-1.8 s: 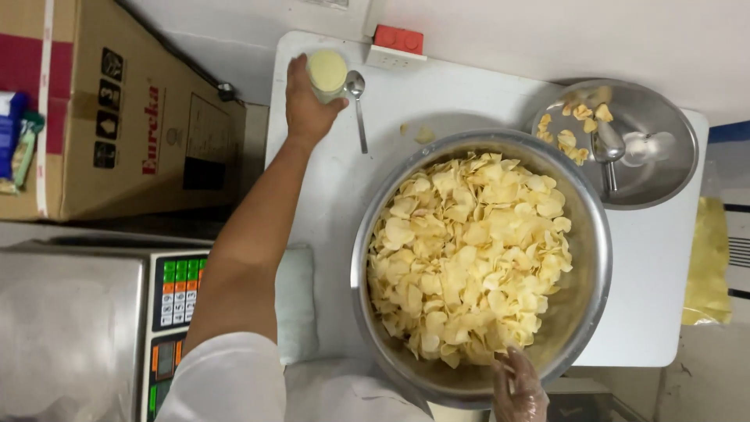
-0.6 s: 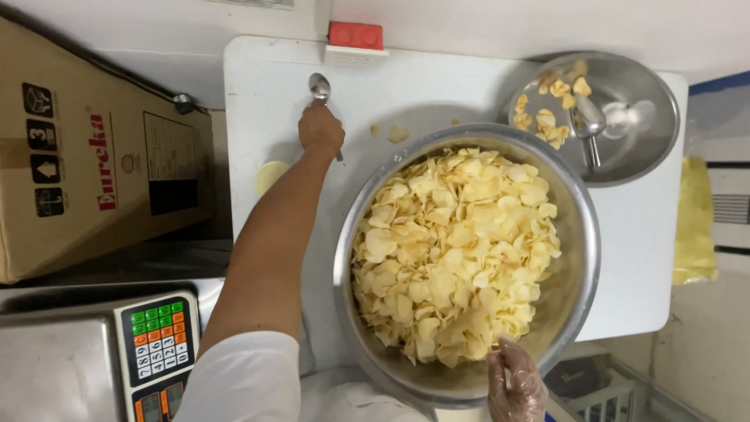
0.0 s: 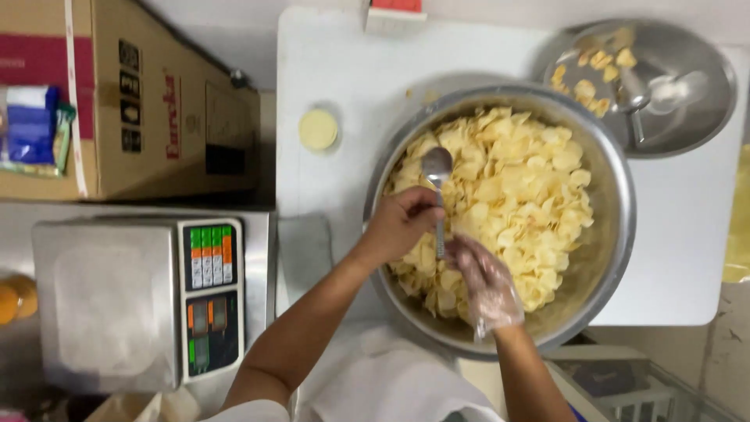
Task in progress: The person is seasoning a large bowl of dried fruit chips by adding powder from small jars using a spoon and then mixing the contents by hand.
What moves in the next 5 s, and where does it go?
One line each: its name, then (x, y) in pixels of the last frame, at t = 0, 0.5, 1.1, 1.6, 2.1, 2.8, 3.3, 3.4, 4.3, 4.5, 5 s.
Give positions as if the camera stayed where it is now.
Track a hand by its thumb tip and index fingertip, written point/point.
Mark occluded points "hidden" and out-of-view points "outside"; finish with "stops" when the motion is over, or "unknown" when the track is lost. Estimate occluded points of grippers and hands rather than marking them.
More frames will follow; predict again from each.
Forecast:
small glass jar of pale powder: (321, 132) (321, 132) (311, 157) (404, 309) (446, 373) (462, 403) (350, 373) (328, 355) (323, 310) (318, 318) (319, 316)
pale yellow jar lid: (318, 129) (318, 129) (308, 145) (419, 303) (461, 364) (476, 396) (351, 362) (328, 345) (325, 306) (318, 314) (321, 313)
metal spoon: (438, 197) (461, 266) (501, 276) (463, 278) (437, 359) (467, 375) (438, 292) (422, 288) (160, 323) (148, 311) (153, 310)
left hand: (436, 210)/(438, 197) (329, 171)/(293, 144) (336, 165)/(296, 140) (417, 320)/(397, 284) (462, 380)/(449, 354) (482, 406)/(453, 378) (378, 379)/(328, 349) (353, 360)/(308, 336) (334, 314)/(311, 291) (331, 320)/(304, 294) (326, 321)/(306, 297)
right hand: (458, 256)/(453, 241) (471, 297)/(468, 294) (496, 306)/(496, 302) (445, 318)/(455, 290) (446, 403)/(461, 339) outside/(477, 354) (464, 320)/(455, 315) (447, 321)/(438, 314) (183, 359)/(184, 336) (169, 343)/(167, 326) (211, 316)/(211, 313)

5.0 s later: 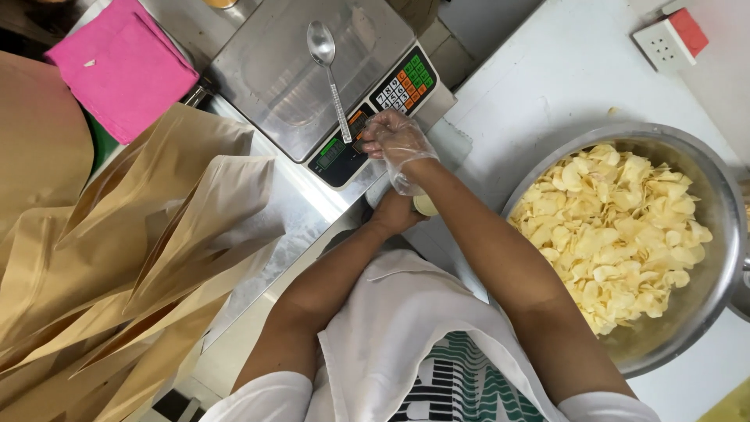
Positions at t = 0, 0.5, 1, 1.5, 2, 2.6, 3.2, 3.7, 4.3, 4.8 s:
right hand: (371, 126)/(367, 125) (388, 126)/(387, 122) (428, 109)/(432, 110) (416, 96)/(419, 101) (413, 97)/(419, 100) (415, 96)/(419, 98) (417, 96)/(421, 99) (415, 98)/(420, 100) (398, 90)/(401, 93) (349, 126)/(358, 113)

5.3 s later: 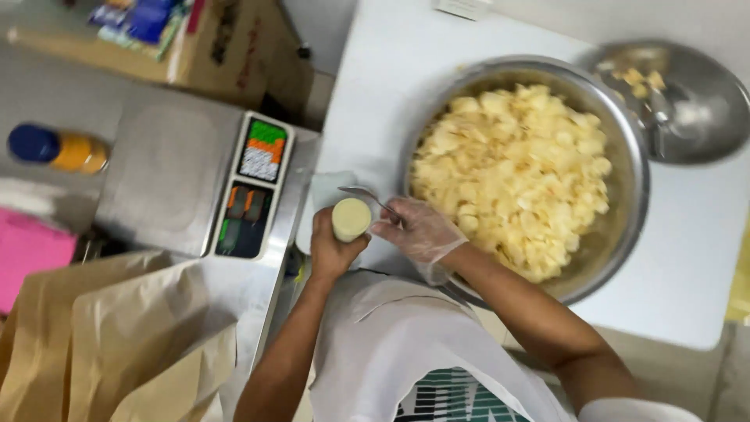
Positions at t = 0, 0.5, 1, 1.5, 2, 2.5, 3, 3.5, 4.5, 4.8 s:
small glass jar of pale powder: (349, 225) (437, 221) (518, 262) (529, 270) (522, 250) (524, 259) (547, 280) (533, 271) (521, 273) (512, 271)
pale yellow jar lid: (352, 217) (447, 213) (552, 247) (569, 264) (558, 242) (545, 238) (601, 276) (607, 281) (615, 234) (577, 224)
metal spoon: (375, 200) (405, 221) (548, 230) (565, 251) (558, 225) (531, 225) (575, 298) (550, 315) (640, 197) (599, 198)
large steel bowl of chips: (524, 184) (524, 184) (524, 184) (524, 184) (503, 191) stops
left hand: (367, 240)/(340, 209) (472, 252)/(436, 205) (369, 240)/(345, 227) (371, 207)/(377, 214) (378, 206)/(373, 205) (545, 284)/(536, 230) (550, 310)/(552, 245) (551, 301)/(542, 236) (541, 306)/(521, 240) (534, 302)/(509, 238)
right hand: (372, 227)/(379, 220) (452, 224)/(449, 191) (533, 238)/(544, 234) (551, 254)/(557, 251) (544, 234)/(550, 232) (524, 238)/(549, 211) (593, 295)/(600, 320) (596, 299)/(601, 264) (648, 233)/(593, 206) (591, 220)/(584, 208)

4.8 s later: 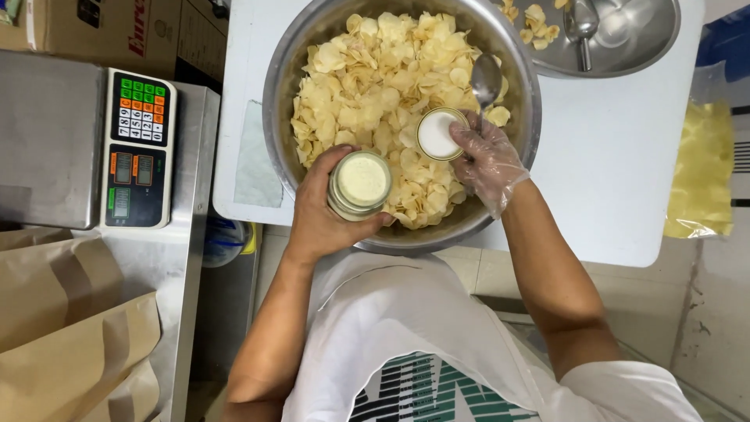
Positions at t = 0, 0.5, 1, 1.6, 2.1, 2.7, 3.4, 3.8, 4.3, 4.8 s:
small glass jar of pale powder: (359, 188) (364, 181) (329, 206) (325, 195) (303, 192) (272, 194) (295, 198) (303, 204) (418, 211) (549, 220)
pale yellow jar lid: (442, 134) (444, 156) (417, 177) (393, 170) (327, 189) (315, 189) (319, 194) (312, 201) (457, 215) (570, 227)
metal spoon: (482, 108) (470, 135) (429, 151) (422, 144) (305, 191) (296, 184) (298, 180) (306, 180) (433, 222) (600, 217)
left hand: (388, 218)/(349, 152) (389, 209)/(356, 150) (363, 232)/(310, 179) (348, 224)/(320, 164) (331, 224)/(315, 161) (295, 228)/(287, 159) (308, 227)/(305, 163) (321, 230)/(319, 178) (430, 243)/(437, 188) (549, 252)/(564, 209)
right hand: (452, 126)/(449, 116) (453, 147)/(453, 137) (421, 167)/(425, 155) (390, 166)/(406, 160) (301, 217)/(304, 172) (280, 207)/(314, 172) (285, 221)/(288, 161) (284, 221)/(318, 167) (438, 244)/(445, 187) (575, 251)/(592, 221)

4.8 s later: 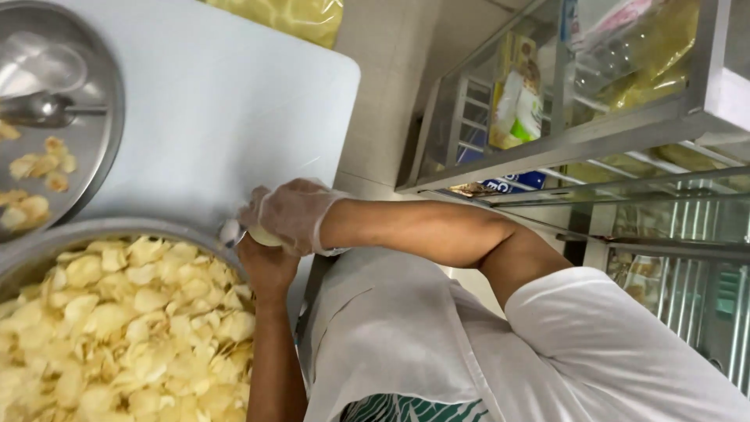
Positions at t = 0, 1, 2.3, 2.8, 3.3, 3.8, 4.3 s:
small glass jar of pale powder: (265, 236) (263, 209) stops
pale yellow jar lid: (268, 230) (261, 163) stops
metal spoon: (246, 226) (298, 126) (283, 164) (283, 164) (283, 164) (276, 161) (227, 152)
left hand: (305, 234)/(256, 212) (298, 224)/(263, 236) outside outside outside outside outside
right hand: (287, 250)/(256, 221) (299, 144)/(302, 139) (295, 214)/(294, 202) (271, 229)/(269, 180) (286, 164)/(298, 160) (279, 170)/(290, 158) (259, 156)/(251, 148)

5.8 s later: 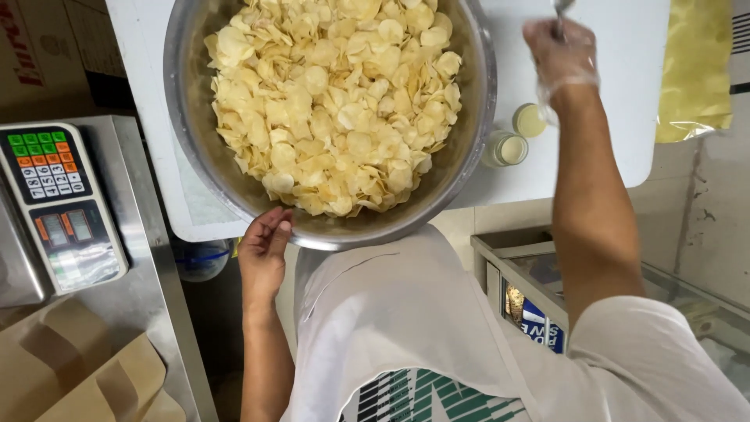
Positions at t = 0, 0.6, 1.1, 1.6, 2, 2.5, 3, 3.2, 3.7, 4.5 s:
small glass jar of pale powder: (505, 149) (500, 148) (435, 171) (213, 188) (196, 162) (202, 150) (207, 140) (201, 142) (137, 167) (181, 168)
metal spoon: (559, 23) (511, 139) (468, 175) (196, 183) (16, 221) (76, 200) (117, 170) (108, 180) (63, 207) (146, 204)
left hand: (286, 223)/(283, 209) (351, 207)/(344, 188) (444, 217)/(413, 141) (253, 202)/(181, 161) (222, 182)/(161, 130) (221, 176)/(171, 119) (232, 167)/(181, 109) (227, 169)/(178, 111) (170, 182)/(114, 141) (197, 184)/(166, 146)
right hand: (525, 27)/(537, 37) (494, 158)/(522, 147) (430, 179)/(462, 138) (294, 172)/(283, 166) (182, 181)/(174, 181) (185, 180)/(204, 195) (212, 152)/(229, 176) (212, 173)/(204, 171) (156, 196)/(143, 181) (176, 219)/(187, 197)

